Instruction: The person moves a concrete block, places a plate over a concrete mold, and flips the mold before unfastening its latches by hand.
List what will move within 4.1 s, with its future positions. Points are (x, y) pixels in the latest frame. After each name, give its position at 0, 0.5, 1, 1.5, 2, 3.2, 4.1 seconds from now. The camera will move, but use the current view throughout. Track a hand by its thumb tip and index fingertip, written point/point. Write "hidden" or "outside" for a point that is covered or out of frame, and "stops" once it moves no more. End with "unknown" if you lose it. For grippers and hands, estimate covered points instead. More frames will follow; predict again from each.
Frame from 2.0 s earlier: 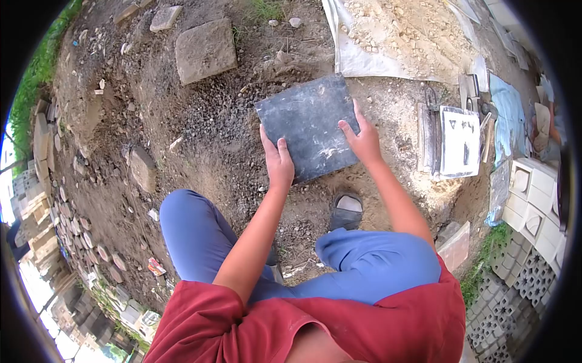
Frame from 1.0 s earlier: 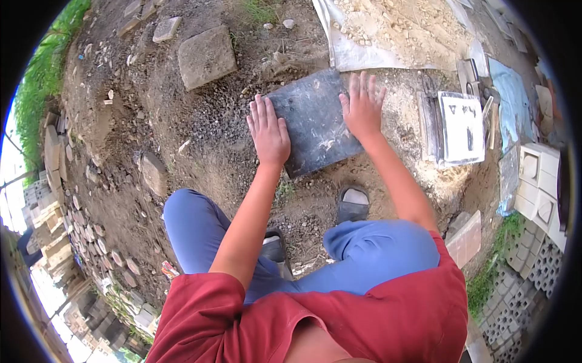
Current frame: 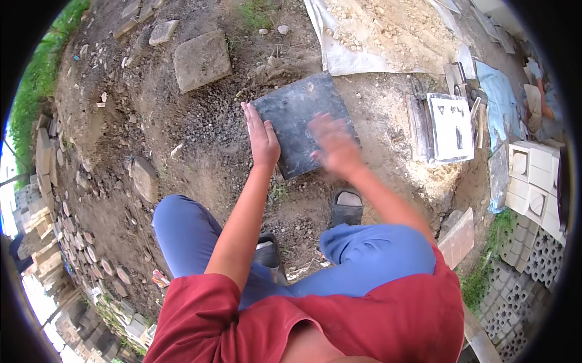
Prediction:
left hand: (266, 121)/(250, 104) (260, 122)/(251, 107) (258, 121)/(250, 108) (262, 121)/(245, 108) (329, 154)/(325, 128) (359, 122)/(342, 103) (444, 81)/(438, 97)
right hand: (317, 150)/(321, 121) (323, 91)/(338, 70) (296, 132)/(298, 99) (341, 107)/(358, 87) (368, 114)/(356, 109) (468, 165)/(476, 164) (503, 110)/(493, 117)

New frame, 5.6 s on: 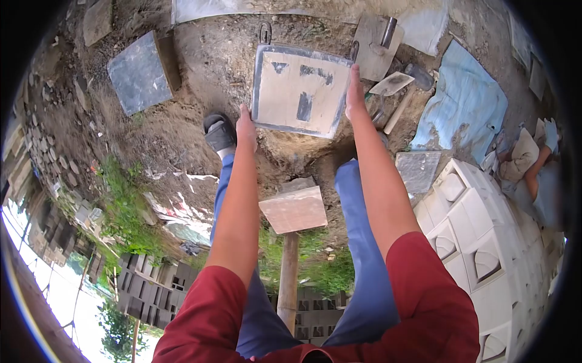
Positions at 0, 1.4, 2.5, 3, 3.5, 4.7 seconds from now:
metal mold with cement-coated cover plate: (300, 92) (291, 106) (276, 108) (274, 108) (268, 132) (85, 190)
left hand: (242, 105)/(255, 109) (258, 140)/(282, 123) (238, 133)/(260, 119) (236, 132)/(257, 119) (217, 151)/(236, 139) (74, 201)/(93, 181)
right hand: (355, 63)/(344, 68) (351, 87)/(335, 91) (296, 66)/(304, 71) (288, 61)/(300, 68) (311, 96)/(307, 97) (59, 145)/(84, 136)

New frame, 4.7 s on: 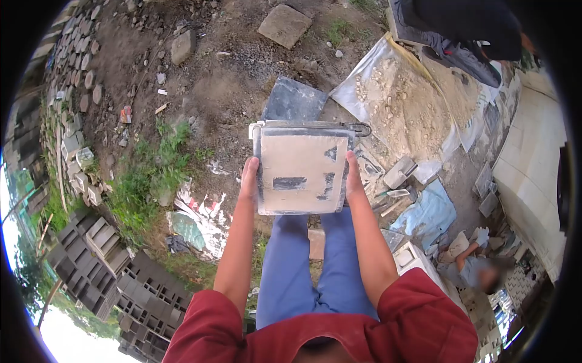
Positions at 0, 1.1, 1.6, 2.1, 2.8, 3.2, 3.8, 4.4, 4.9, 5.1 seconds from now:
metal mold with cement-coated cover plate: (302, 170) (346, 195) (359, 204) (357, 185) (357, 180) (360, 181) stops
left hand: (253, 159)/(262, 157) (315, 171)/(318, 171) (347, 182)/(347, 186) (351, 166)/(350, 171) (336, 165)/(342, 167) (336, 173)/(343, 163) (332, 165)/(344, 165) (330, 161)/(339, 162) (333, 176)/(342, 166) (339, 173)/(351, 170)
right hand: (349, 152)/(334, 150) (385, 195)/(372, 189) (384, 207)/(373, 202) (379, 190)/(371, 185) (381, 187)/(371, 180) (383, 186)/(371, 180) (362, 201)/(379, 201) (366, 198)/(376, 197) (370, 197)/(378, 196) (371, 197)/(379, 195)

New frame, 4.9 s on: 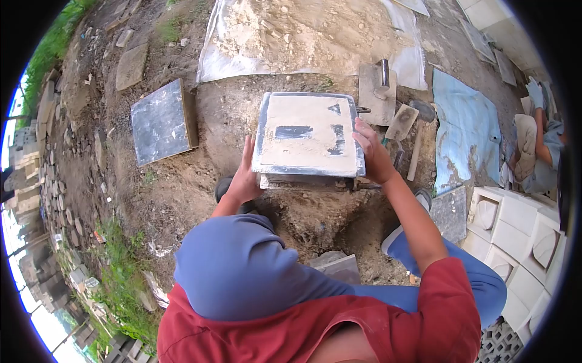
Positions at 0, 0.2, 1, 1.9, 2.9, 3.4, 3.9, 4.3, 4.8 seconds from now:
metal mold with cement-coated cover plate: (307, 135) (307, 133) (309, 129) (310, 124) stops
left hand: (264, 168)/(260, 142) (263, 156)/(256, 129) (265, 154)/(264, 125) (259, 146)/(264, 117) (257, 156)/(256, 133) (260, 156)/(257, 134) (264, 158)/(259, 132) (261, 159)/(259, 122) (258, 152)/(261, 110)
right hand: (349, 154)/(354, 134) (351, 152)/(354, 132) (351, 154)/(355, 126) (358, 178)/(365, 144) (355, 179)/(365, 141) (361, 177)/(374, 138) (358, 161)/(364, 127) (361, 148)/(360, 122) (363, 143)/(360, 120)

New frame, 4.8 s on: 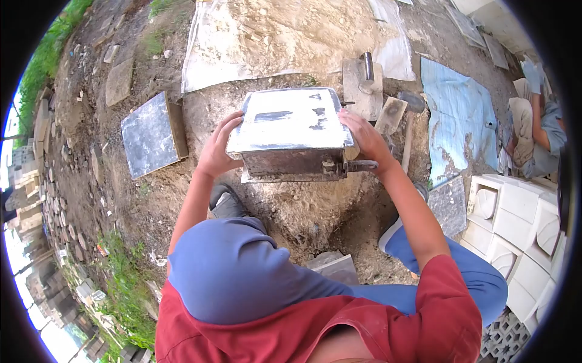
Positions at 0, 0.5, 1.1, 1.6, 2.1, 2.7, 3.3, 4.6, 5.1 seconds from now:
metal mold with cement-coated cover plate: (291, 123) (290, 124) (290, 114) (291, 126) (292, 133) (281, 145) (282, 147) (289, 150) (288, 155)
left hand: (242, 158)/(240, 117) (242, 159)/(242, 117) (239, 149)/(241, 107) (241, 160)/(239, 119) (230, 141)/(256, 151) (235, 143)/(259, 144) (235, 142)/(259, 143) (242, 140)/(261, 144) (242, 140)/(261, 145)
right hand: (346, 141)/(341, 118) (340, 147)/(334, 108) (343, 139)/(337, 98) (336, 98)/(317, 115) (333, 100)/(319, 117) (311, 107)/(313, 128) (315, 112)/(315, 128) (334, 133)/(326, 139) (329, 138)/(318, 142)

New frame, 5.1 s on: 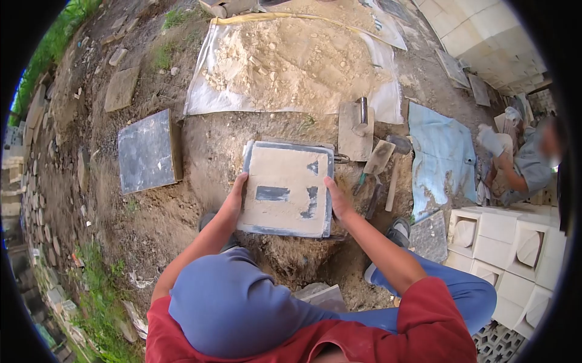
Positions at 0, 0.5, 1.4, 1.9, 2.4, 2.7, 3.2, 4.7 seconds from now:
left hand: (246, 172)/(261, 178) (247, 174)/(262, 180) (249, 174)/(262, 180) (245, 174)/(259, 179) (239, 172)/(242, 165) (240, 177)/(227, 177) (231, 217)/(238, 212) (234, 188)/(249, 197)
right hand: (327, 176)/(314, 179) (331, 172)/(315, 176) (337, 183)/(328, 181) (346, 181)/(344, 162) (346, 182)/(340, 160) (333, 157)/(334, 143) (318, 149)/(322, 151) (342, 195)/(332, 197)

